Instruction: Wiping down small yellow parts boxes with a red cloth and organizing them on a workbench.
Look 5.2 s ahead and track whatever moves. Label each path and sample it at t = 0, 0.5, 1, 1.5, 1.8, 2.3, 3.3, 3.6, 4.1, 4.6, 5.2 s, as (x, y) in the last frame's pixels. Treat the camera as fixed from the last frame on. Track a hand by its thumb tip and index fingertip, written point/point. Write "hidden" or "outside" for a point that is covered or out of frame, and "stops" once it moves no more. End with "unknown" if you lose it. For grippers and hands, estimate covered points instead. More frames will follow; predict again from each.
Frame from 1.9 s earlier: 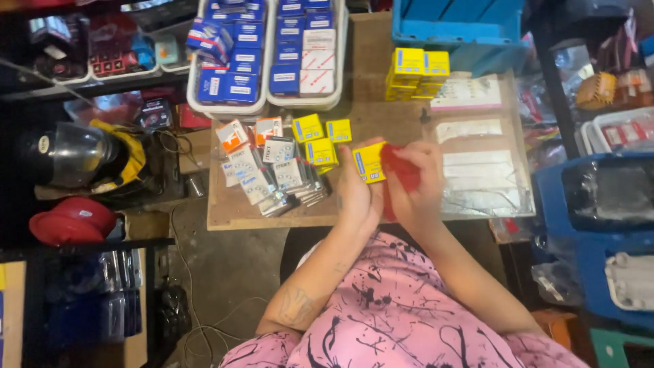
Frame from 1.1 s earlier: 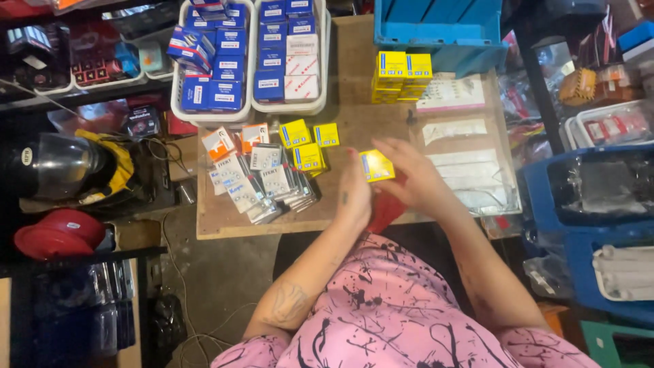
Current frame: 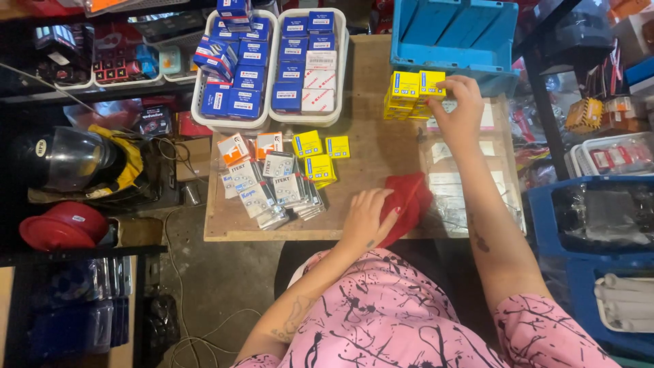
red cloth: (405, 204) (406, 207) (404, 207) (425, 208) (473, 206) (427, 202) (412, 192) (414, 190) (418, 189) (427, 188) (430, 178)
small yellow box: (337, 147) (337, 147) (337, 147) (335, 143) (392, 194) (383, 193) (365, 193) (366, 193) (368, 194) (376, 198) (380, 195)
left hand: (397, 211)/(391, 191) (394, 210)/(388, 190) (395, 210)/(388, 186) (361, 142)/(354, 139) (386, 189)/(385, 176) (381, 217)/(370, 175) (379, 219)/(364, 173) (385, 215)/(369, 172) stops
right hand: (432, 100)/(439, 88) (390, 98)/(401, 72) (403, 114)/(414, 95) (457, 186)/(465, 190) (524, 179)/(521, 174) (379, 197)/(380, 193) (386, 214)/(386, 201) (389, 218)/(386, 206) (384, 219)/(383, 202) (398, 211)/(396, 197) (420, 189)/(425, 176)

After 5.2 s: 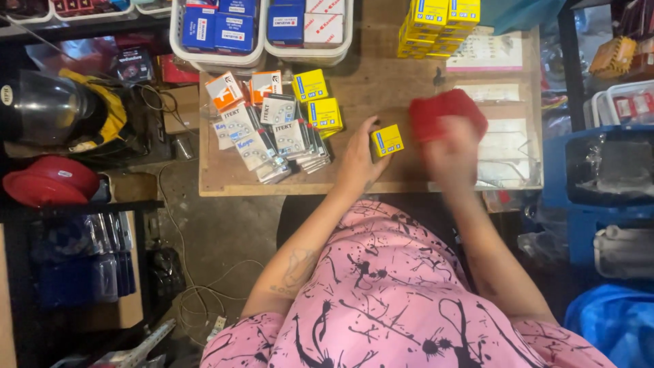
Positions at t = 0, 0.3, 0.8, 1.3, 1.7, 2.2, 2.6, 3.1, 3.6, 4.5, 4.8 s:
red cloth: (446, 119) (437, 131) (443, 132) (440, 132) (447, 133) (442, 129) (414, 170) (412, 179) (417, 200) (401, 204) (401, 188)
small yellow box: (387, 140) (379, 141) (380, 143) (381, 142) (382, 141) (375, 138) (411, 153) (417, 159) (407, 171) (388, 171) (375, 152)
left hand: (389, 157)/(375, 117) (390, 157)/(377, 120) (390, 161)/(378, 125) (388, 161)/(378, 125) (392, 156)/(376, 129) (385, 154)/(359, 125) (423, 166)/(419, 140) (405, 186)/(401, 141) (411, 190)/(421, 162) (394, 177)/(392, 154) (362, 147)/(365, 127)
right hand: (431, 133)/(439, 118) (397, 165)/(396, 148) (396, 152)/(397, 129) (391, 155)/(387, 140) (398, 140)/(399, 130) (417, 136)/(420, 119) (406, 185)/(412, 118) (409, 184)/(406, 132) (406, 205)/(415, 151) (414, 162)/(409, 157) (412, 157)/(411, 153)

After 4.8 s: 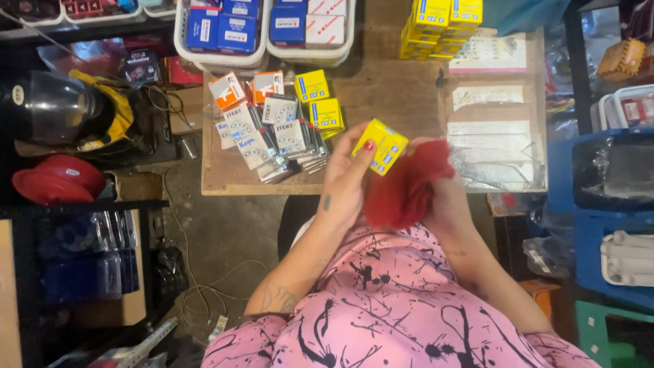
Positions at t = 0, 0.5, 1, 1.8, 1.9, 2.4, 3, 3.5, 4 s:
red cloth: (407, 186) (418, 166) (411, 176) (424, 149) (424, 149) (410, 162) (418, 156) (418, 156) (377, 171)
small yellow box: (381, 146) (396, 150) (400, 154) (415, 156) (416, 156) (414, 68) (408, 66) stops
small yellow box: (326, 113) (326, 113) (326, 113) (326, 113) (326, 113) (326, 113) (326, 113) (376, 149) hidden
left hand: (368, 145)/(371, 125) (387, 161)/(391, 128) (405, 179)/(402, 134) (398, 171)/(406, 168) (401, 169)/(408, 167) (382, 171)/(382, 159) (389, 174)/(388, 162) (335, 142)/(372, 126) (357, 144)/(379, 141)
right hand: (418, 155)/(416, 151) (417, 152)/(412, 156) (412, 163)/(414, 163) (411, 192)/(415, 116) (414, 192)/(410, 130) (409, 92)/(427, 47) (343, 134)/(343, 94) (380, 175)/(390, 141) (367, 182)/(363, 163)

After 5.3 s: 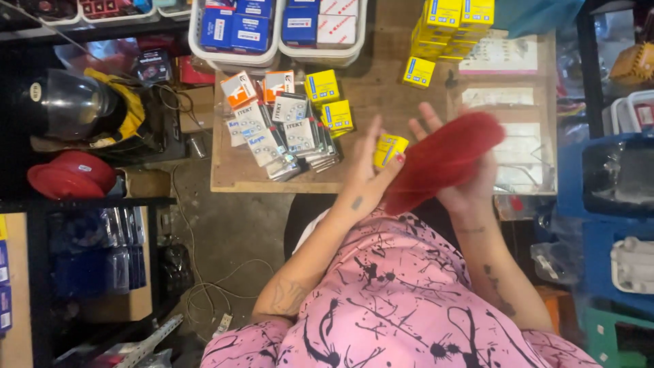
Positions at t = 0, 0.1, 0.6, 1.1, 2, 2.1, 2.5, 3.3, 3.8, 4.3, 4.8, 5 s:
red cloth: (443, 160) (456, 161) (438, 167) (424, 179) (431, 155) (429, 153) (424, 138) (424, 138) (424, 138) (371, 161) (378, 155) (406, 139)
small yellow box: (390, 151) (387, 149) (407, 159) (406, 151) (407, 150) (402, 147) (397, 136) (426, 63) stops
small yellow box: (336, 116) (336, 116) (336, 116) (336, 116) (336, 116) (336, 116) (336, 116) (336, 116) (376, 159) (378, 158) stops
left hand: (404, 158)/(379, 116) (403, 164)/(364, 112) (410, 179)/(393, 130) (409, 178)/(375, 120) (407, 170)/(408, 171) (394, 162)/(399, 162) (399, 156)/(399, 146) (391, 170)/(388, 164) (353, 136)/(380, 131) (363, 135)/(377, 137) (381, 141)/(387, 139) (377, 137)/(385, 131)
right hand: (485, 125)/(463, 109) (494, 126)/(474, 101) (420, 163)/(427, 112) (414, 161)/(418, 134) (421, 151)/(418, 133) (433, 124)/(451, 98) (395, 163)/(405, 127) (343, 142)/(341, 95) (381, 172)/(385, 132) (372, 161)/(367, 151) (377, 169)/(387, 156) (405, 134)/(424, 125)

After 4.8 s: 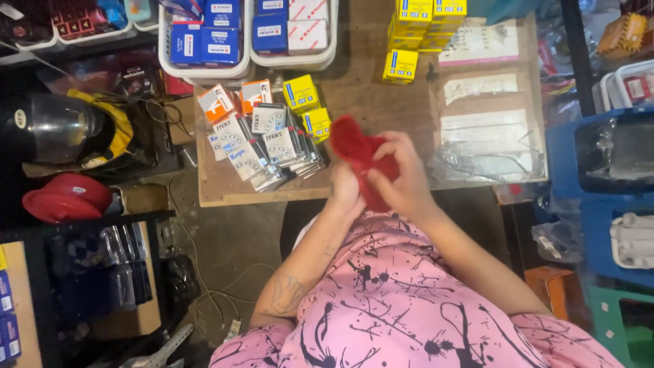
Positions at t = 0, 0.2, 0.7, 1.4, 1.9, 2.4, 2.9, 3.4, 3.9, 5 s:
red cloth: (362, 158) (389, 140) (369, 154) (357, 150) (430, 149) (385, 149) (395, 162) stops
small yellow box: (367, 160) (368, 160) (379, 182) (388, 139) (384, 153) (380, 162) (373, 152) (405, 57) (400, 53) (394, 63)
left hand: (368, 142)/(374, 140) (363, 139)/(371, 132) (365, 141)/(381, 143) (364, 139)/(383, 135) (359, 140)/(371, 125) (382, 157)/(369, 130) (370, 158)/(348, 129) (361, 164)/(360, 147) (384, 143)/(380, 126) (379, 172)/(374, 152)
right hand: (365, 171)/(374, 158) (390, 134)/(408, 123) (373, 164)/(373, 142) (357, 169)/(358, 135) (454, 116)/(435, 102) (391, 145)/(378, 130) (388, 187)/(385, 128) (410, 88)/(421, 51) (405, 86)/(429, 54) (335, 136)/(337, 112)

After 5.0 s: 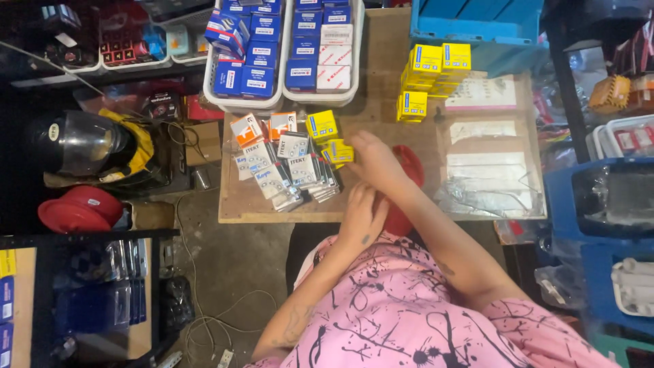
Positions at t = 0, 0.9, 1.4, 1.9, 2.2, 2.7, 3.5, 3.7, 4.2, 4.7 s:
red cloth: (405, 189) (408, 188) (375, 157) (400, 186) (406, 189) (423, 198) (391, 199) (396, 196) (401, 202) (388, 205)
small yellow box: (340, 151) (380, 181) (381, 190) (384, 202) (389, 199) (388, 181) (382, 169) (392, 164) (378, 175) (368, 179)
left hand: (387, 201)/(383, 183) (386, 185)/(375, 160) (349, 159)/(358, 149) (362, 185)/(408, 193) (366, 190)/(400, 168) (361, 192)/(387, 152) (365, 150)/(392, 149) (380, 156)/(385, 149) (355, 158)/(382, 142) (343, 161)/(376, 146)
right hand: (346, 168)/(349, 146) (424, 170)/(421, 164) (362, 239)/(363, 167) (383, 186)/(389, 151) (404, 165)/(398, 151) (456, 168)/(430, 151) (382, 194)/(383, 159) (384, 177)/(386, 144) (406, 174)/(418, 162) (394, 186)/(390, 190)

